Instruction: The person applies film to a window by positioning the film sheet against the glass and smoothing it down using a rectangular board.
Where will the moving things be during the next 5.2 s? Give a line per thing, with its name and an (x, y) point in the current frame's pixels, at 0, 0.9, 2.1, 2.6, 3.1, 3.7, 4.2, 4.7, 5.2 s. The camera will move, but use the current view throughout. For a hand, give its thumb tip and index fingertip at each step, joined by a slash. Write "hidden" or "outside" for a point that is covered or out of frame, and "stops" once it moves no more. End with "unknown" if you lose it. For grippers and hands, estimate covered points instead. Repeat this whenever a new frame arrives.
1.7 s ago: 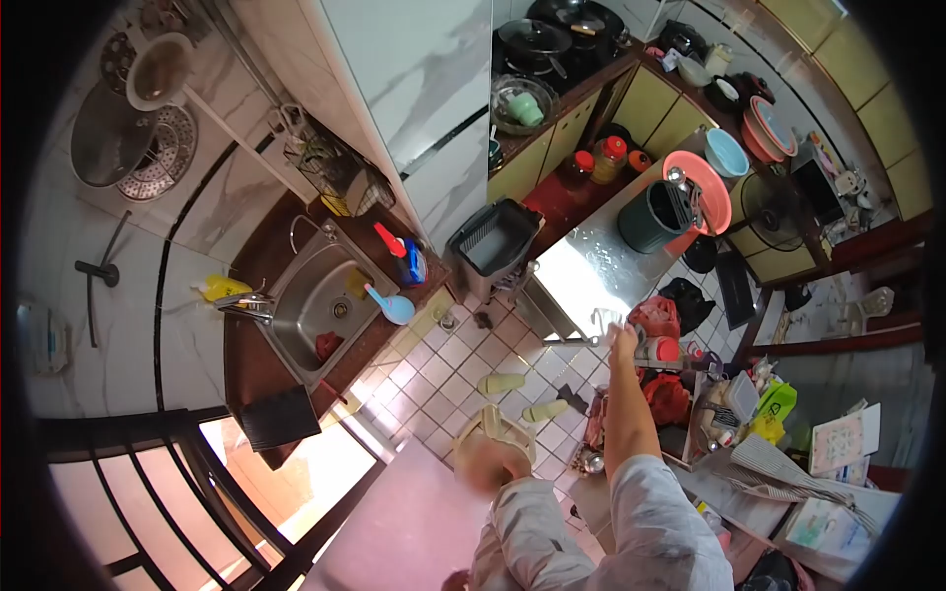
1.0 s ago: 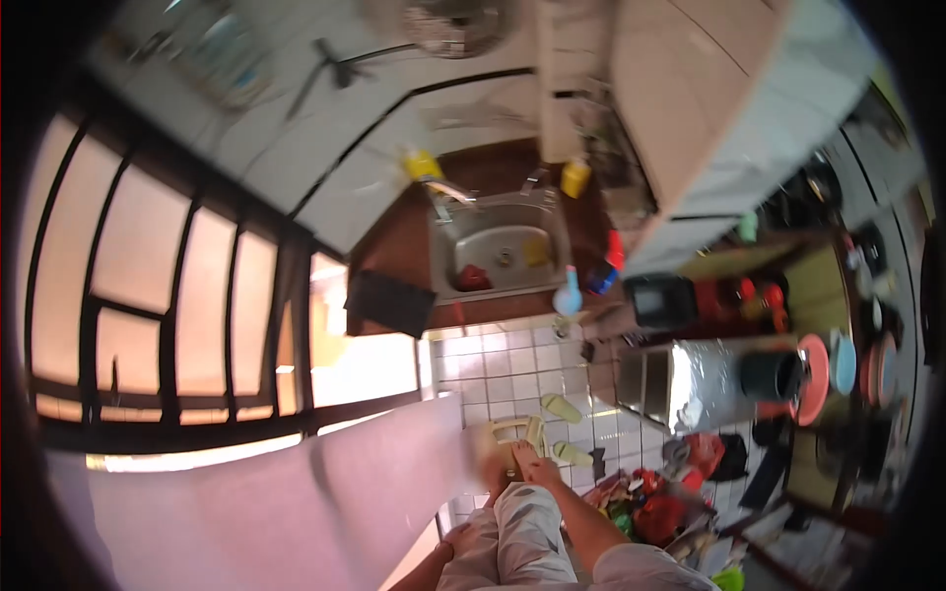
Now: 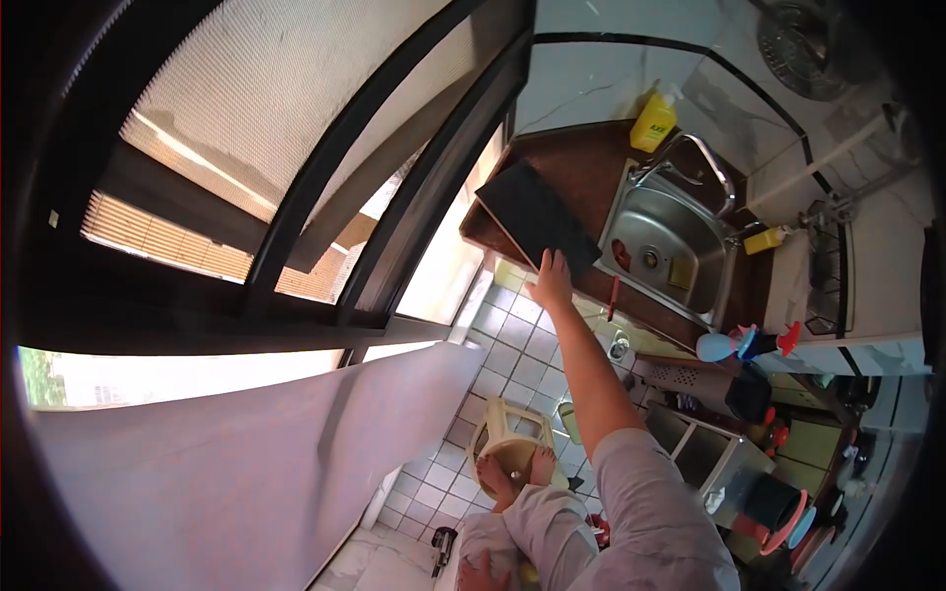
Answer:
black wood-grain rectangular board: (537, 222) (588, 209) outside hidden hidden hidden hidden hidden hidden
right hand: (531, 282)/(549, 248) (609, 235)/(609, 226) unknown

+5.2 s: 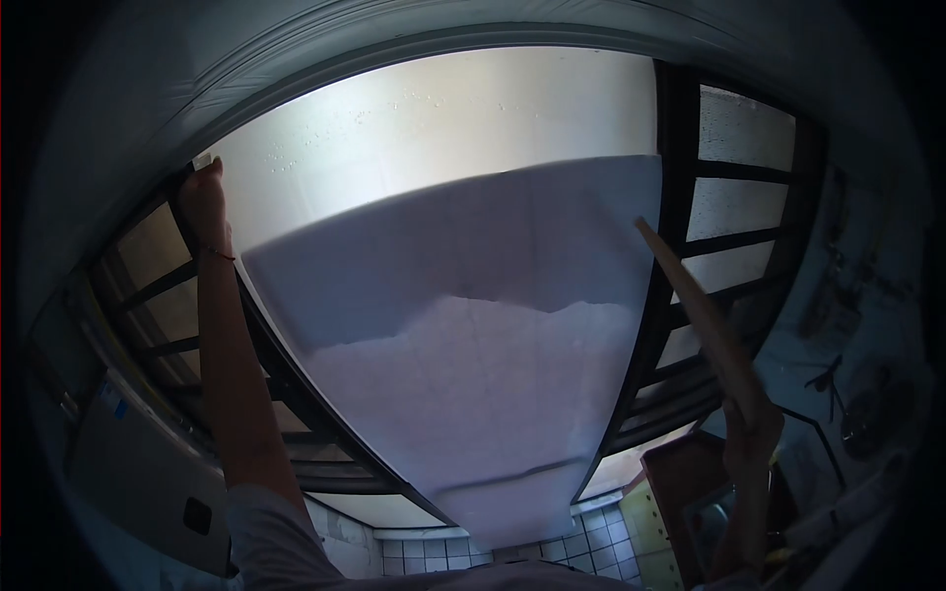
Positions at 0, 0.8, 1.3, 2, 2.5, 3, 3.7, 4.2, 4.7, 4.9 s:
black wood-grain rectangular board: (707, 325) (487, 193) (499, 191) (507, 178) (506, 157) (492, 125) (449, 140) (388, 155) (344, 181) (326, 179)
window film sheet with pale backing: (466, 310) (435, 336) (425, 336) (441, 332) (479, 318) (485, 314) (451, 326) (408, 330) (384, 345) (381, 350)
right hand: (730, 410)/(735, 377) (534, 235)/(502, 197) (556, 231)/(522, 193) (555, 221)/(521, 183) (507, 204)/(479, 167) (493, 165)/(459, 135) (459, 186)/(422, 154) (404, 199)/(361, 172) (357, 220)/(317, 195) (338, 221)/(299, 196)

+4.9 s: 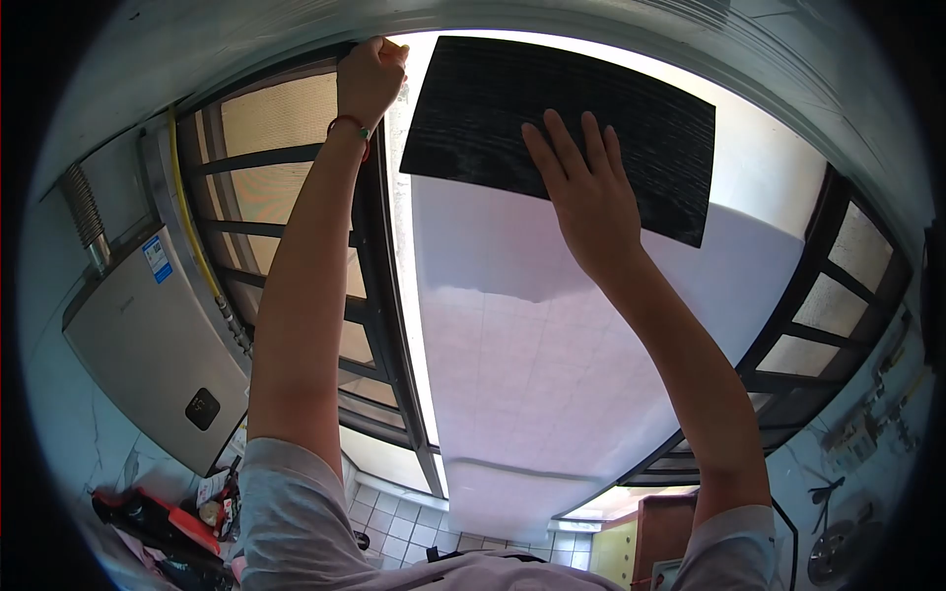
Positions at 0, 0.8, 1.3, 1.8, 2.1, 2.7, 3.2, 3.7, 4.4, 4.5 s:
black wood-grain rectangular board: (565, 130) (525, 155) (550, 168) (644, 198) (699, 171) (718, 173) (659, 169) (616, 166) (592, 150) (594, 109)
window film sheet with pale backing: (547, 318) (541, 330) (541, 330) (580, 333) (609, 320) (590, 307) (570, 313) (563, 313) (565, 328) (565, 327)
left hand: (407, 48)/(398, 58) (392, 171)/(400, 153) (401, 173)/(405, 161) (399, 166)/(404, 157) (395, 168)/(400, 160) (400, 169)/(403, 159) (413, 183)/(412, 183) (418, 195)/(416, 202) (433, 251)/(436, 252) (434, 251)/(437, 252)
right hand: (555, 175)/(532, 132) (517, 189)/(491, 148) (544, 196)/(519, 155) (642, 217)/(618, 177) (716, 203)/(690, 156) (750, 225)/(722, 169) (710, 221)/(674, 169) (666, 211)/(627, 160) (650, 188)/(608, 147) (665, 149)/(617, 111)

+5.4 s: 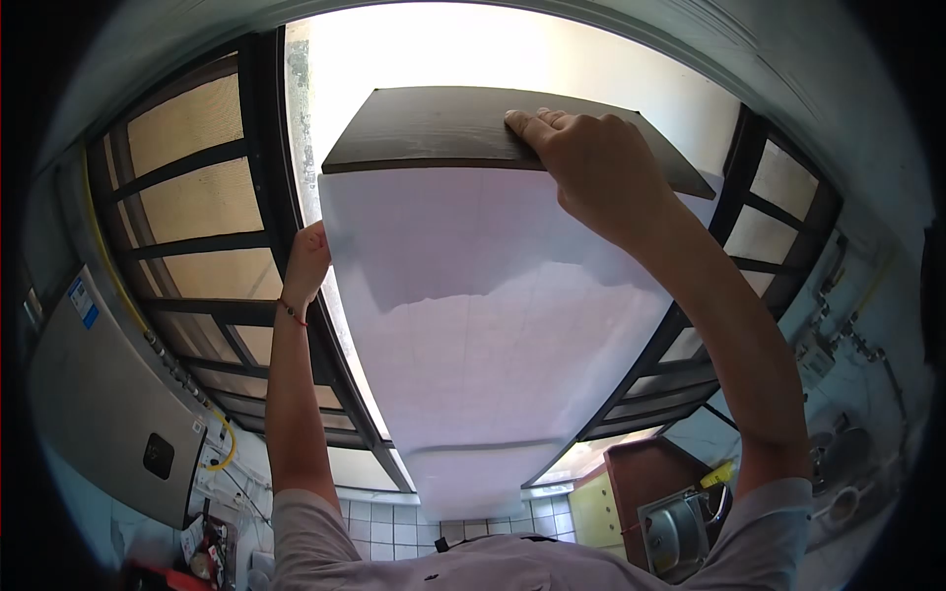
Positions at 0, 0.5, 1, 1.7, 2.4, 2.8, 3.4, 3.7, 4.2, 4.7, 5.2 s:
black wood-grain rectangular board: (510, 133) (457, 69) (408, 72) (465, 168) (621, 192) (692, 139) (677, 175) (672, 190) (634, 65) (619, 78) (602, 123)
window film sheet with pale backing: (495, 295) (487, 291) (481, 293) (493, 318) (525, 311) (523, 301) (509, 307) (505, 313) (509, 304) (506, 306) (499, 306)
left hand: (348, 233)/(353, 232) (350, 236)/(355, 233) (350, 242)/(356, 243) (353, 258)/(359, 257) (361, 285)/(365, 275) (358, 301)/(361, 292) (350, 311)/(353, 298) (361, 320)/(364, 304) (364, 323)/(364, 303) (361, 320)/(361, 303) (369, 322)/(370, 308)
right hand: (560, 141)/(537, 123) (509, 89)/(502, 85) (463, 93)/(454, 84) (494, 178)/(479, 160) (644, 194)/(638, 179) (728, 158)/(705, 131) (723, 191)/(701, 162) (718, 201)/(695, 174) (692, 89)/(685, 54) (678, 107)/(664, 71) (656, 136)/(643, 115)

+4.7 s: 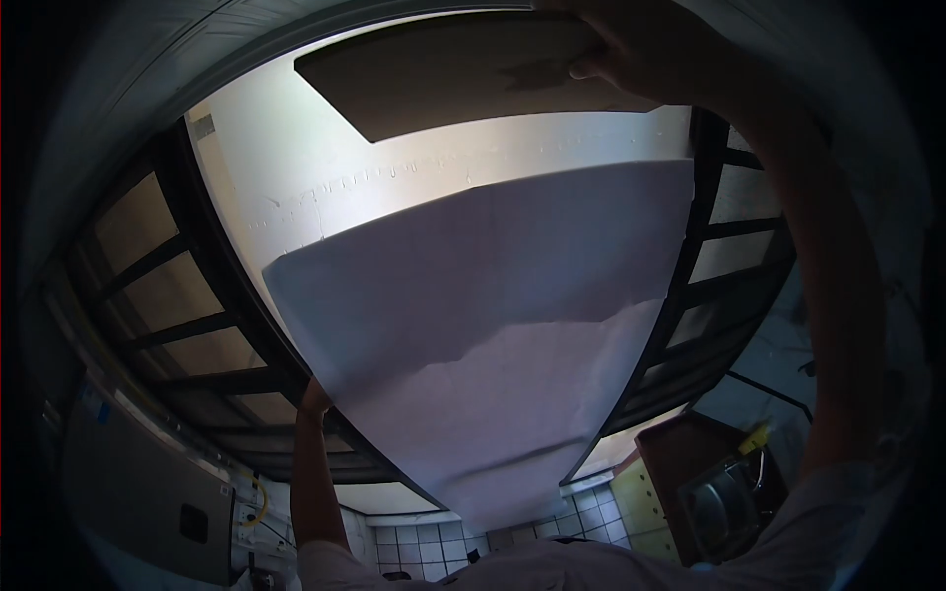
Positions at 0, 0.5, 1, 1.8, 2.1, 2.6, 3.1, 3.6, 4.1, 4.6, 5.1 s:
black wood-grain rectangular board: (495, 66) (484, 132) (458, 204) (423, 121) (436, 205) (438, 180) (440, 177) (435, 148) (469, 187) (452, 121) (475, 187)
window film sheet with pale backing: (488, 325) (477, 329) (478, 344) stops
right hand: (581, 76)/(554, 37) (559, 125)/(535, 103) (477, 246)/(451, 204) (435, 171)/(406, 128) (467, 246)/(425, 214) (455, 225)/(426, 185) (459, 218)/(427, 178) (457, 195)/(421, 153) (499, 229)/(459, 187) (485, 166)/(441, 118) (509, 224)/(467, 183)

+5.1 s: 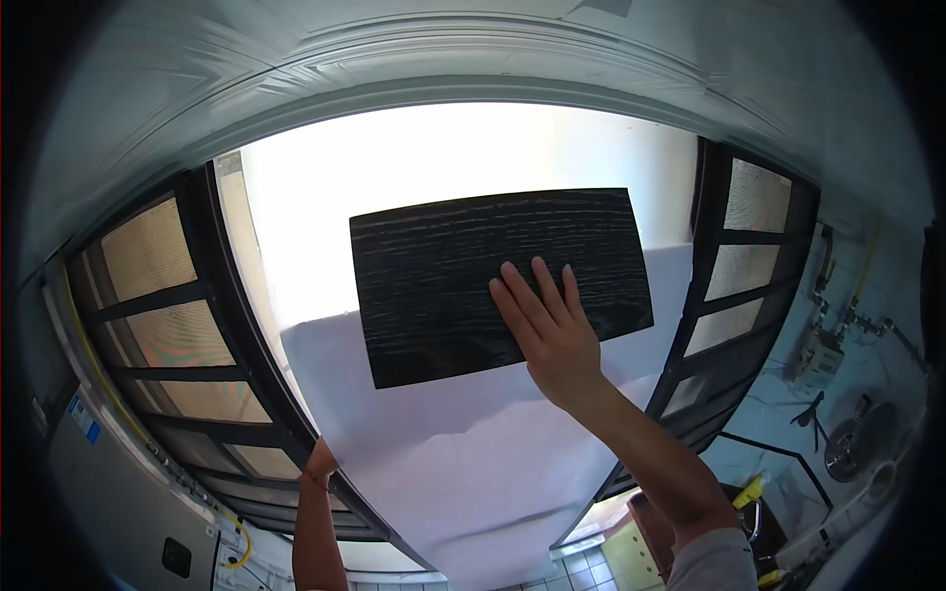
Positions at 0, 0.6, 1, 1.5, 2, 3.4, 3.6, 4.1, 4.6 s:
black wood-grain rectangular board: (503, 281) (482, 214) (470, 186) (394, 229) (385, 209) (618, 224) (621, 222) (630, 193) (612, 245)
right hand: (530, 315)/(498, 278) (505, 255)/(476, 209) (498, 225)/(468, 183) (411, 273)/(384, 233) (381, 260)/(363, 216) (625, 262)/(616, 222) (626, 259)/(617, 219) (637, 227)/(625, 188) (610, 277)/(600, 245)

